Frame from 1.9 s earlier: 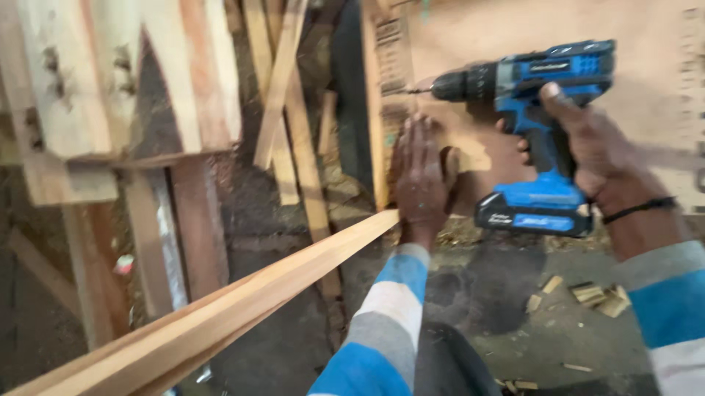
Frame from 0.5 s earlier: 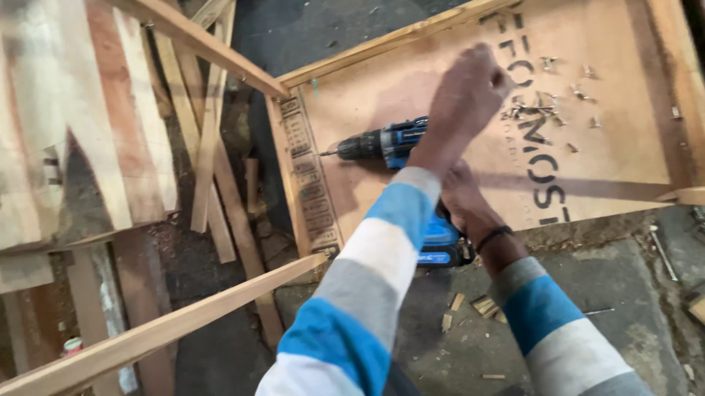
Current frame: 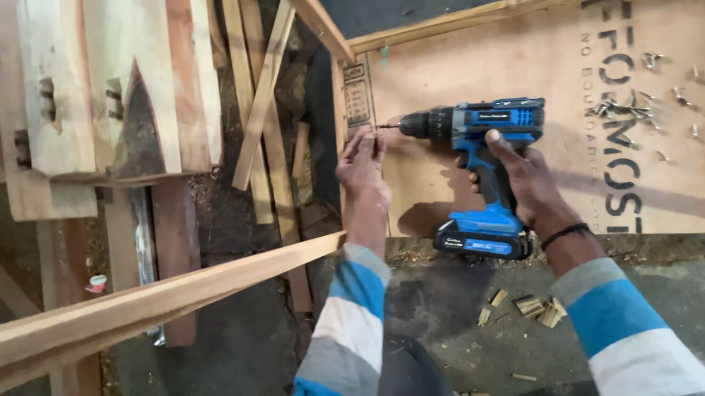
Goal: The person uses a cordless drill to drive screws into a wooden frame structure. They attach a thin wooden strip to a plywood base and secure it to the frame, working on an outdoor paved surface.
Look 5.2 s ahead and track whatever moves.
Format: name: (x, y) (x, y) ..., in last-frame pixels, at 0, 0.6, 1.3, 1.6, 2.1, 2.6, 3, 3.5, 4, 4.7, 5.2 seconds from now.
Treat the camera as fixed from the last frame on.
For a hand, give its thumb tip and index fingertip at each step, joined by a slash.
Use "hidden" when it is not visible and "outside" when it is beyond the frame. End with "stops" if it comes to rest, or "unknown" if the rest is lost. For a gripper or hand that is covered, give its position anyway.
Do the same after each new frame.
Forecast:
blue and black cordless drill: (487, 154) (488, 154) (487, 156) (472, 180) (466, 186) (464, 185) (464, 189) (466, 191) (462, 185) (523, 215) (524, 242)
small metal screw: (372, 128) (380, 126) (369, 128) (361, 153) (359, 162) (357, 167) stops
left hand: (366, 133)/(365, 129) (368, 129)/(369, 127) (379, 187)/(369, 173) (406, 224)/(376, 196) (399, 228)/(380, 198) (409, 226)/(382, 197) (390, 240)/(384, 200) (395, 240)/(384, 202) (400, 239)/(382, 204) (398, 203)/(393, 196) (386, 188)/(389, 188)
right hand: (490, 135)/(472, 147) (491, 135)/(475, 145) (484, 138)/(470, 149) (470, 164)/(457, 170) (462, 170)/(449, 179) (459, 171)/(447, 182) (447, 190)/(433, 200) (444, 197)/(440, 203) (445, 192)/(429, 196) (503, 219)/(487, 221) (503, 246)/(486, 246)

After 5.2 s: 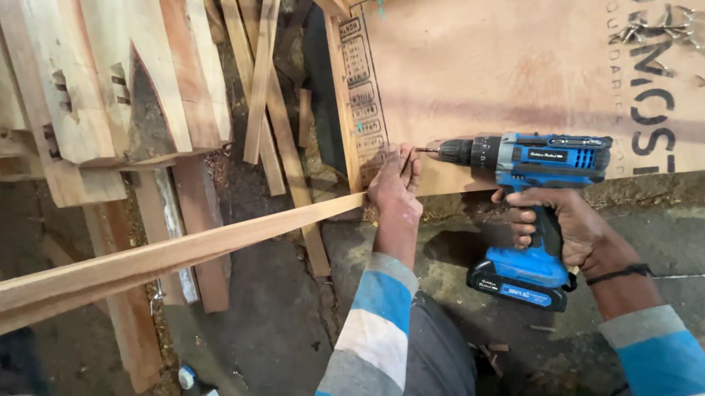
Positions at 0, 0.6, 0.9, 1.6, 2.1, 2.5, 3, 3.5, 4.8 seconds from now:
blue and black cordless drill: (540, 192) (538, 193) (537, 192) (482, 199) (477, 200) stops
small metal screw: (412, 150) (412, 148) (413, 147) (367, 166) (366, 172) stops
left hand: (394, 149)/(397, 149) (404, 136)/(409, 142) (406, 139)/(409, 145) (383, 217)/(371, 221) (383, 198)/(360, 163) (381, 198)/(351, 173) (375, 198)/(353, 172) (375, 197)/(353, 173) (373, 199)/(347, 175)
right hand: (517, 198)/(499, 200) (516, 199)/(497, 200) (516, 198)/(497, 200) (463, 208)/(449, 210) (458, 209)/(446, 212) (457, 210)/(447, 213) (454, 211)/(448, 215) stops

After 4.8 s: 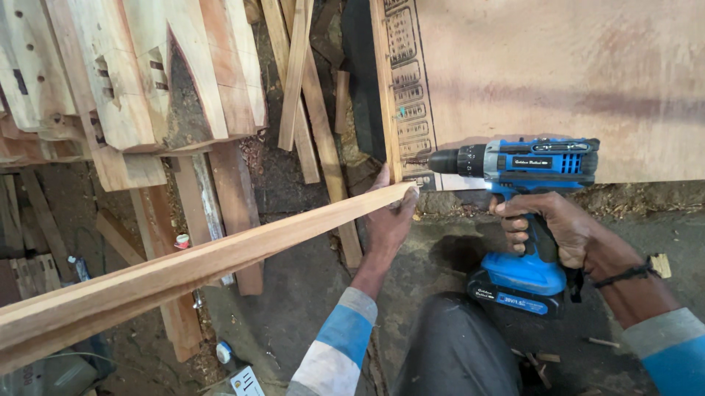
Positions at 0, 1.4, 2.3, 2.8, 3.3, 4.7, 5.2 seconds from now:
blue and black cordless drill: (531, 198) (532, 198) (531, 198) (529, 199) (525, 199) (653, 188) (606, 120)
left hand: (414, 191)/(385, 164) (417, 191)/(385, 163) (415, 190)/(385, 163) (415, 190)/(384, 164) (417, 191)/(384, 163) (447, 225)/(427, 209) (549, 126)/(580, 112)
right hand: (503, 206)/(497, 208) (503, 206)/(496, 209) (501, 204)/(494, 208) (499, 204)/(494, 208) (495, 206)/(491, 207) (631, 253)/(605, 206) (584, 168)/(669, 85)

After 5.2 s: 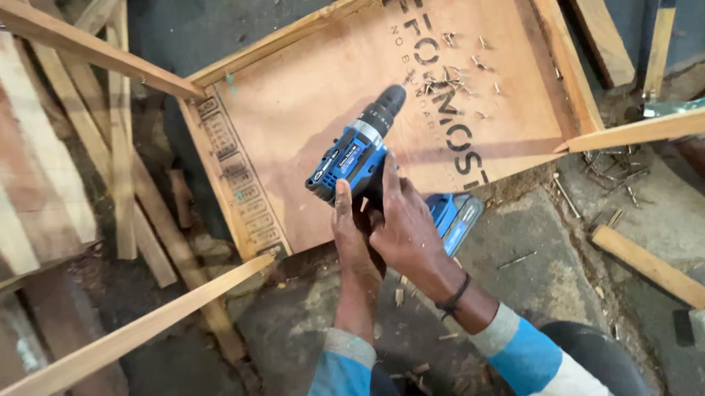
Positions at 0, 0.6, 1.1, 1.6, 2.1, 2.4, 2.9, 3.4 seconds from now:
blue and black cordless drill: (374, 176) (370, 188) stops
small metal screw: hidden hidden (498, 90) (460, 114) (459, 114) (457, 116) (460, 110) (458, 109)
left hand: (339, 188)/(362, 172) (326, 188)/(362, 177) (328, 185)/(368, 184) (329, 191)/(370, 189) (330, 191)/(369, 190) (332, 191)/(368, 190) stops
right hand: (375, 212)/(397, 149) (480, 122)/(485, 109) (506, 101)/(506, 92) (474, 104)/(470, 104) (470, 107)/(468, 106) (467, 109)/(464, 105) (457, 125)/(467, 99) (454, 117)/(454, 104)

